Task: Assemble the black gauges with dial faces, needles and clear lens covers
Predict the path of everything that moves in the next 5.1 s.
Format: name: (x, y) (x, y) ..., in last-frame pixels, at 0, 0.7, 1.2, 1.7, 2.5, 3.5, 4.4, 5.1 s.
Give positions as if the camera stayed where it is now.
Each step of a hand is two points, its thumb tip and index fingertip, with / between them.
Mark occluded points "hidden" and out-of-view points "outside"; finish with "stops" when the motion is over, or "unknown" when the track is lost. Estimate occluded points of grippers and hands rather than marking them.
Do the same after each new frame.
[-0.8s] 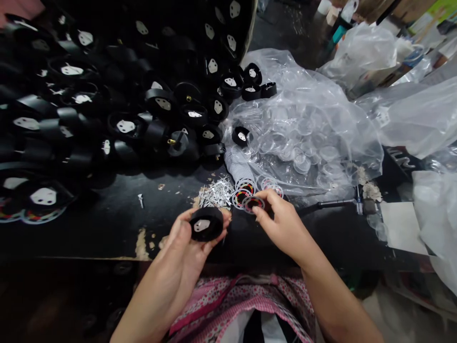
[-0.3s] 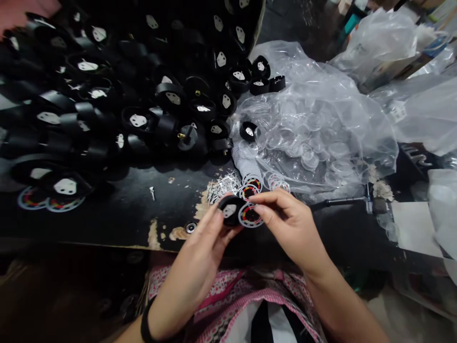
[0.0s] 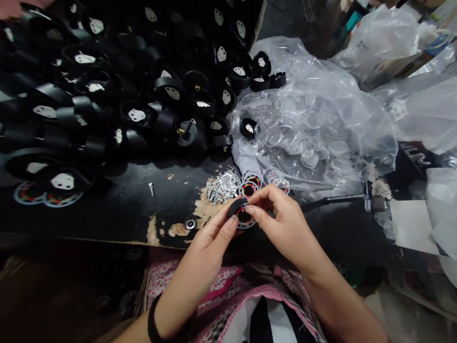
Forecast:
black gauge housing: (238, 210) (199, 218) (204, 206) (225, 204) (233, 212) (259, 217) (257, 209) (247, 210)
colorful dial face: (245, 217) (199, 218) (204, 206) (227, 206) (233, 212) (259, 216) (257, 209) (249, 211)
white gauge needle: hidden hidden (230, 202) (228, 210) (233, 213) (258, 216) (257, 210) (248, 211)
left hand: (234, 217)/(238, 200) (198, 216)/(203, 208) (203, 202)/(212, 196) (230, 208)/(229, 198) (238, 212)/(239, 204) (257, 213)/(262, 211) (253, 206)/(256, 200) (244, 210)/(245, 199)
right hand: (246, 206)/(248, 205) (234, 199)/(235, 202) (230, 206)/(234, 209) (235, 210)/(238, 219) (334, 199)/(332, 208) unknown

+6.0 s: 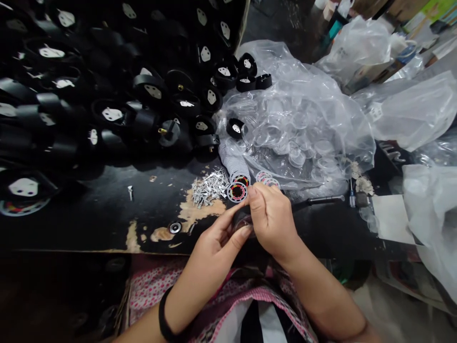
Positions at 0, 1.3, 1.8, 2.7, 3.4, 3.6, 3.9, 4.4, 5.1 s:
black gauge housing: (242, 219) (210, 238) (159, 238) hidden hidden hidden hidden hidden hidden
black gauge housing: (23, 187) (23, 187) (23, 187) (50, 183) (200, 218) (192, 219) (199, 209) (213, 206) (221, 218)
colorful dial face: hidden (210, 244) (153, 246) hidden hidden hidden hidden hidden hidden
colorful dial face: hidden hidden hidden hidden (240, 190) (244, 182) (230, 199) (238, 205) (221, 221)
clear lens cover: (243, 222) (210, 245) (152, 245) hidden hidden hidden hidden hidden hidden
left hand: (252, 223)/(252, 199) (198, 247)/(203, 227) (151, 237)/(173, 224) (83, 183)/(36, 153) (192, 220)/(197, 200) (175, 213)/(191, 198) (174, 202)/(198, 194) (198, 204)/(211, 192) (223, 224)/(226, 205)
right hand: (250, 186)/(250, 210) (228, 196)/(230, 213) (146, 261)/(166, 233) (182, 243)/(180, 244) (239, 194)/(239, 178) (244, 187)/(242, 173) (238, 193)/(230, 186) (239, 196)/(236, 197) (226, 215)/(229, 208)

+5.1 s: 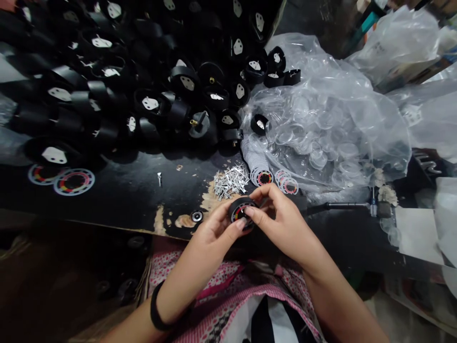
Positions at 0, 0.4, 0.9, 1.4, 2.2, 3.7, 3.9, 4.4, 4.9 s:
black gauge housing: (242, 212) (204, 214) (205, 200) (199, 208) (213, 204) (241, 209) (271, 216) (274, 216) (270, 215)
colorful dial face: (243, 214) (204, 216) (206, 200) (199, 209) (213, 204) (239, 210) (269, 216) (273, 216) (269, 215)
white gauge needle: hidden hidden hidden hidden (242, 200) (240, 211) (269, 216) hidden hidden
left hand: (245, 217)/(247, 200) (208, 216)/(209, 201) (207, 199)/(212, 191) (199, 206)/(205, 198) (212, 202)/(219, 193) (251, 210)/(245, 202) (263, 208)/(269, 211) (268, 212)/(277, 213) (271, 212)/(276, 215)
right hand: (248, 209)/(251, 203) (238, 195)/(235, 197) (233, 198)/(233, 199) (240, 198)/(241, 201) (244, 204)/(248, 212) (323, 207)/(322, 222) (373, 193)/(364, 190) (298, 212)/(287, 219) (278, 220)/(277, 234)

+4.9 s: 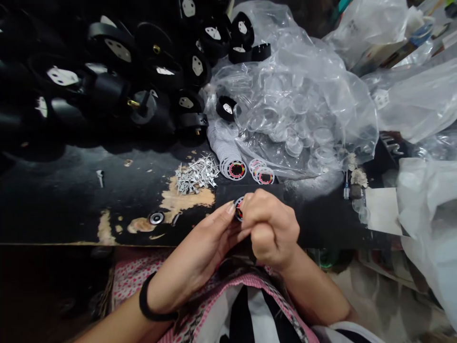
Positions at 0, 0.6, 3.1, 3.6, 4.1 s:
black gauge housing: (240, 209) (245, 208) hidden hidden (221, 194)
colorful dial face: (240, 209) (245, 208) hidden hidden (223, 196)
white gauge needle: hidden (244, 208) hidden hidden (223, 196)
clear plastic bag of lenses: (293, 99) (293, 99) (276, 110) (271, 106) (275, 106)
right hand: (243, 214)/(242, 229) (298, 196)/(289, 206) (271, 71)/(281, 66) (274, 48)/(280, 41) (267, 66)/(273, 61)

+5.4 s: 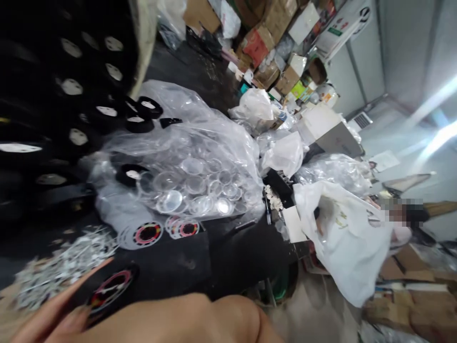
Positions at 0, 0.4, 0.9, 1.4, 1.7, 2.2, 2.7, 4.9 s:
black gauge housing: hidden hidden hidden (111, 298) (91, 303) (80, 268) (89, 273) outside
colorful dial face: hidden hidden hidden (112, 299) (91, 303) (80, 268) (89, 273) hidden
white gauge needle: hidden hidden hidden (112, 299) (91, 302) (79, 268) hidden hidden
clear lens cover: hidden hidden hidden (191, 207) (208, 196) (171, 223) (86, 271) hidden

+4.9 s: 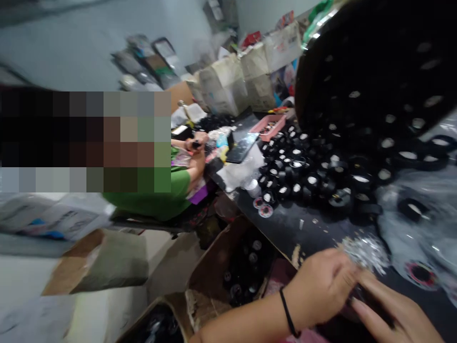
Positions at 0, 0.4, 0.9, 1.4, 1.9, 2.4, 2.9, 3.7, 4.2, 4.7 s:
black gauge housing: (355, 297) (355, 278) (370, 280) (375, 300) (364, 299) hidden hidden hidden hidden hidden
black gauge housing: (267, 198) (267, 198) (267, 198) (267, 198) (267, 198) (267, 195) (337, 261) (355, 271) (354, 255) (380, 271)
colorful dial face: hidden (427, 267) (427, 267) (427, 267) (427, 267) (427, 267) (427, 267) (416, 259) (415, 282) (395, 281)
clear lens cover: hidden (350, 278) (367, 281) (369, 301) hidden hidden hidden hidden hidden hidden
left hand: (355, 262)/(346, 284) (340, 237)/(353, 267) (368, 264)/(366, 267) (374, 267)/(375, 289) (359, 259)/(361, 289) (271, 212)/(264, 196) (340, 279)/(338, 242) (345, 254)/(360, 258) (340, 240)/(360, 245) (376, 276)/(378, 261)
right hand: (346, 291)/(330, 272) (350, 289)/(364, 294) (368, 294)/(387, 299) (354, 304)/(367, 305) (344, 302)/(374, 327) (317, 298)/(324, 310) (339, 270)/(350, 269) (441, 260)/(426, 254) (413, 275)/(413, 267) (394, 275)/(400, 275)

